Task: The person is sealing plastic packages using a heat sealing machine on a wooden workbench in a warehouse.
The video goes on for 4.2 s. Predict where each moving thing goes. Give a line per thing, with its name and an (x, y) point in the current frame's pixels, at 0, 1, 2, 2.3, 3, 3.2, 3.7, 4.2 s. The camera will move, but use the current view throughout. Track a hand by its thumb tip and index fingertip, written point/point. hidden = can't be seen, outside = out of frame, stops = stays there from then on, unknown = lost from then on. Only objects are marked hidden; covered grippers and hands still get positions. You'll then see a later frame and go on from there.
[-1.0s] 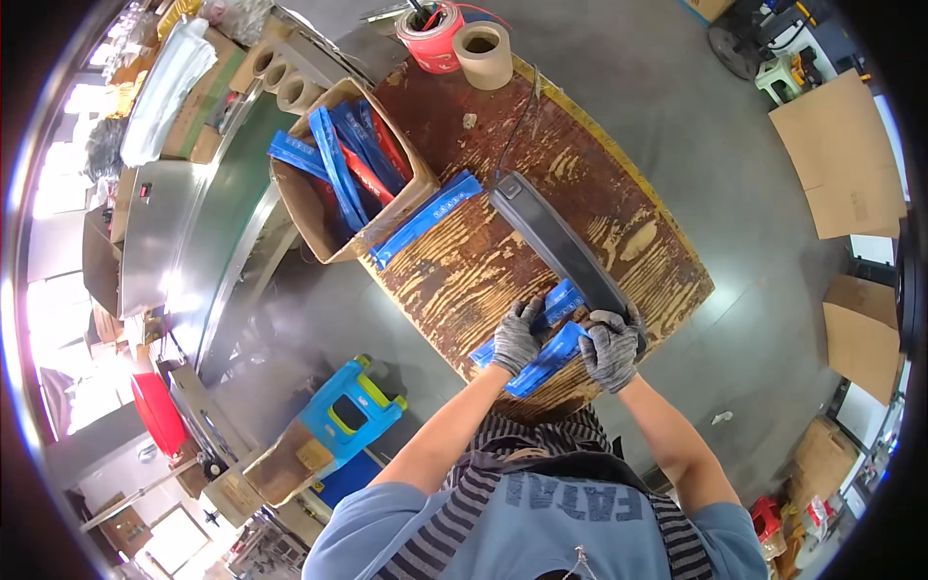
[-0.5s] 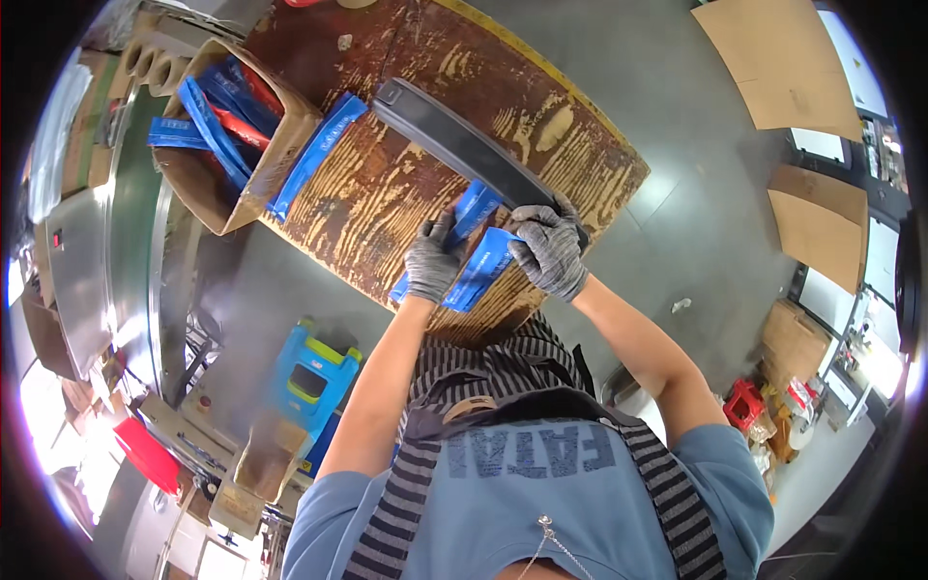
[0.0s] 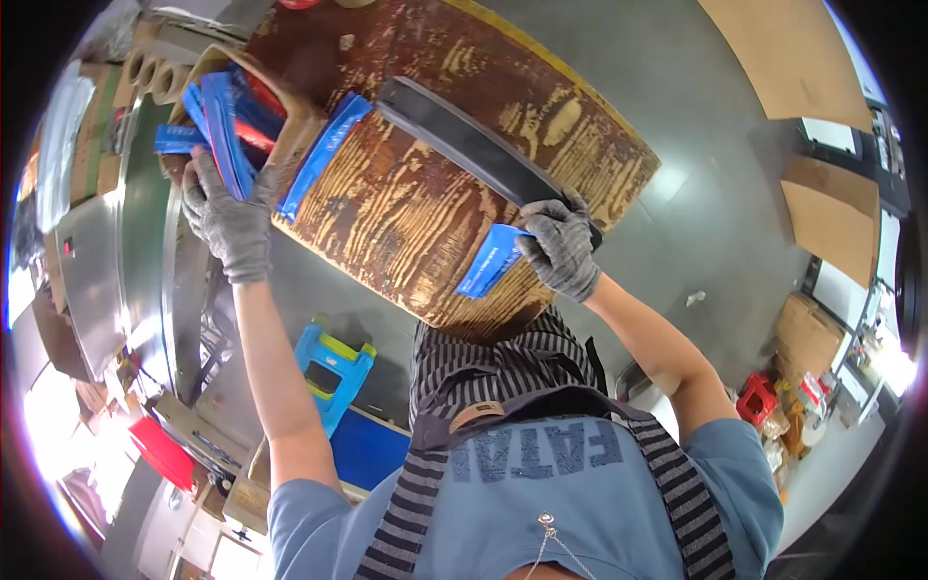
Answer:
black heat sealer: (486, 152) (483, 183) (477, 165) (474, 158) (486, 161) stops
long blue plastic package: (225, 133) (257, 119) stops
long blue plastic package: (490, 261) (474, 233) (478, 212) stops
long blue plastic package: (323, 155) (323, 155) (323, 155) (309, 173) (495, 245) (494, 259) stops
left hand: (287, 174)/(238, 146) (447, 222)/(443, 210) (390, 188)/(374, 169) (336, 142)/(322, 120) (507, 254)/(479, 218) (486, 245)/(483, 234) (490, 237)/(489, 232) (462, 224)/(455, 217)
right hand: (523, 237)/(526, 234) (499, 286)/(501, 261) (500, 277)/(516, 255) (501, 276)/(517, 250) (511, 245)/(516, 239) stops

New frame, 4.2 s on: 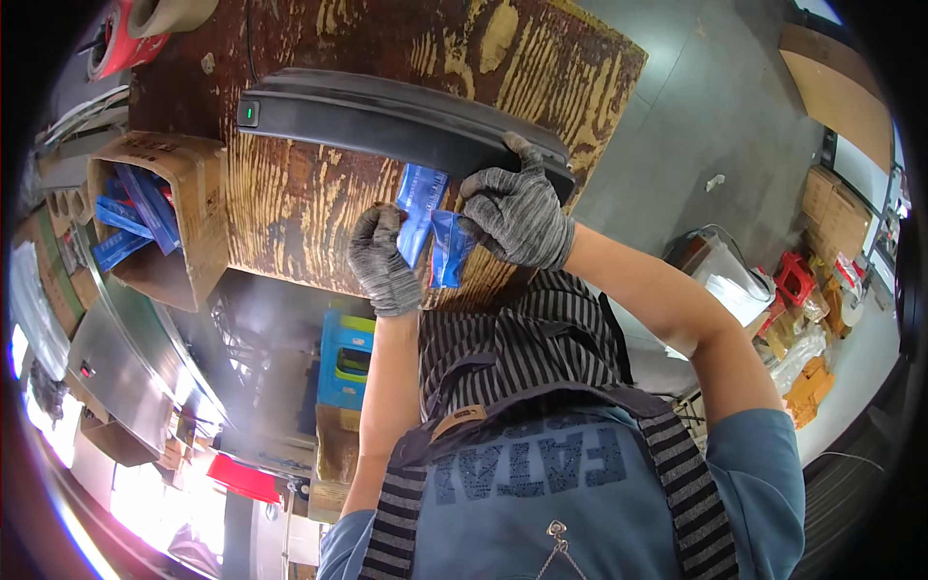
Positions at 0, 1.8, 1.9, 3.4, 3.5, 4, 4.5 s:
black heat sealer: (409, 126) (400, 146) (402, 144) (398, 158) (403, 144) (406, 119) (384, 117)
long blue plastic package: (451, 249) (404, 241) (409, 235) (416, 208) (410, 216) (404, 230) (390, 257)
left hand: (406, 212)/(397, 205) (433, 219)/(418, 187) (433, 215)/(416, 182) (428, 204)/(405, 168) (423, 219)/(408, 180) (397, 292)/(391, 274) (389, 284)/(378, 279)
right hand: (468, 221)/(475, 218) (453, 289)/(455, 257) (456, 291)/(459, 260) (464, 278)/(462, 247) (465, 275)/(475, 240) (472, 257)/(484, 207) (465, 233)/(486, 187)

